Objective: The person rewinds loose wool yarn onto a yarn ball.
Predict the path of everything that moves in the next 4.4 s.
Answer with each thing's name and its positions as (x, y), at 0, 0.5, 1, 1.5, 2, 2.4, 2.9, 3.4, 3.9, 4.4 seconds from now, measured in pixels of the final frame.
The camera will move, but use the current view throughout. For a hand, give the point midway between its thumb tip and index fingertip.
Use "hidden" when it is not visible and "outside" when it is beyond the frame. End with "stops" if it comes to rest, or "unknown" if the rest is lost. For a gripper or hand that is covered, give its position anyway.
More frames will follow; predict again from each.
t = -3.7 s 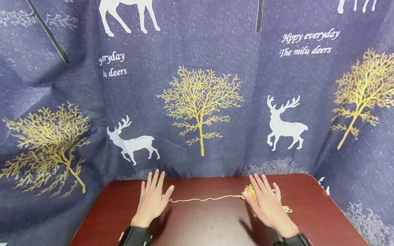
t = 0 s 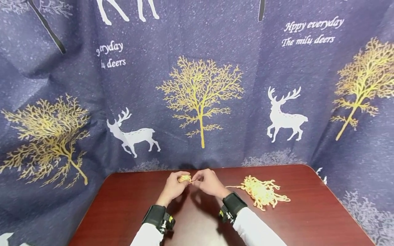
small yellow yarn ball: (185, 178) (198, 184) (205, 185) (199, 161) (203, 168) (209, 178) (209, 169) (207, 164) (209, 175) (209, 171)
loose tangled yellow yarn: (262, 192) (266, 193) (267, 193) (266, 196) (269, 196) (270, 194) (267, 194) (266, 194) (264, 190) (261, 190)
left hand: (188, 179) (200, 186) (205, 185) (198, 163) (203, 169) (209, 180) (207, 172) (206, 165) (208, 176) (207, 173)
right hand: (191, 183) (201, 174) (207, 171) (205, 179) (207, 174) (214, 163) (210, 170) (208, 177) (214, 166) (212, 165)

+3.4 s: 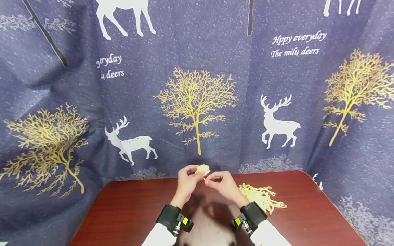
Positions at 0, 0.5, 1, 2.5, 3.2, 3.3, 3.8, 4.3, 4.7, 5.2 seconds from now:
small yellow yarn ball: (203, 169) (205, 180) (205, 177) (209, 195) (199, 169) (199, 170) (200, 181) (209, 194) (203, 169) (202, 175)
left hand: (202, 171) (205, 182) (203, 178) (208, 195) (198, 170) (198, 171) (201, 181) (208, 193) (201, 171) (201, 176)
right hand: (204, 182) (210, 171) (208, 171) (209, 170) (203, 185) (203, 185) (207, 177) (209, 171) (206, 178) (206, 177)

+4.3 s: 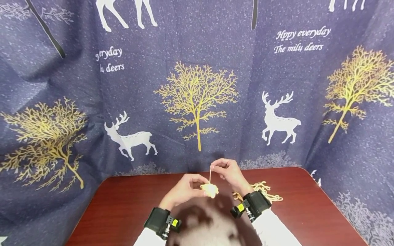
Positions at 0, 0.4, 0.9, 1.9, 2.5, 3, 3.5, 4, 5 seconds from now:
small yellow yarn ball: (210, 190) (204, 165) (202, 171) (210, 174) (203, 170) (211, 193) (207, 174) (201, 166) (216, 198)
loose tangled yellow yarn: (259, 191) (259, 192) (259, 192) (259, 192) (259, 192) (249, 192) (249, 192) (242, 194) (236, 200)
left hand: (209, 190) (202, 168) (202, 172) (207, 175) (201, 171) (210, 193) (205, 176) (199, 168) (213, 198)
right hand: (210, 167) (206, 175) (207, 174) (210, 173) (206, 181) (211, 173) (210, 178) (207, 183) (214, 170)

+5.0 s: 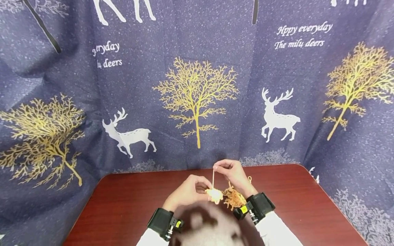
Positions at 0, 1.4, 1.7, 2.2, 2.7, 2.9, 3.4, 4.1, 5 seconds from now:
small yellow yarn ball: (215, 195) (212, 190) (214, 192) (206, 170) (198, 165) (202, 175) (211, 201) (210, 171) (209, 183)
left hand: (212, 195) (209, 190) (211, 192) (202, 172) (196, 168) (199, 176) (208, 201) (206, 173) (206, 184)
right hand: (213, 168) (211, 174) (212, 170) (211, 176) (208, 185) (208, 184) (211, 178) (211, 181) (211, 168)

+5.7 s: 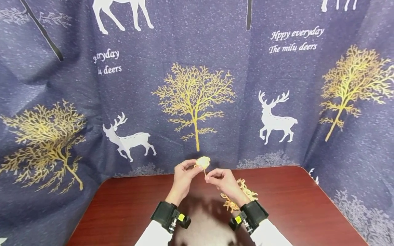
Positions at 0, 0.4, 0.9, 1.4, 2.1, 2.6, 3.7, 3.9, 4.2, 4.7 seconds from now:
small yellow yarn ball: (203, 163) (205, 171) (211, 186) (203, 169) (200, 168) (199, 169) (209, 192) (212, 188) (206, 169) (203, 175)
left hand: (200, 166) (203, 173) (208, 187) (198, 172) (196, 167) (197, 169) (209, 193) (211, 189) (203, 171) (203, 177)
right hand: (206, 179) (207, 176) (212, 169) (208, 177) (207, 180) (206, 182) (211, 172) (211, 173) (209, 179) (211, 181)

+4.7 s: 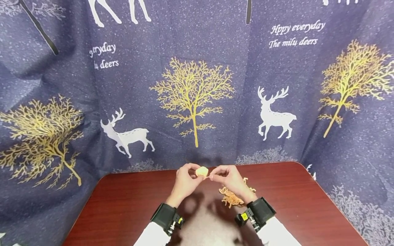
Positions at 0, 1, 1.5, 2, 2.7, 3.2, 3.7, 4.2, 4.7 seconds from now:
small yellow yarn ball: (202, 172) (206, 174) (201, 171) (211, 187) (204, 166) (202, 173) (211, 193) (206, 172) (204, 176)
left hand: (201, 174) (205, 175) (201, 173) (209, 189) (202, 169) (202, 176) (210, 194) (204, 174) (203, 179)

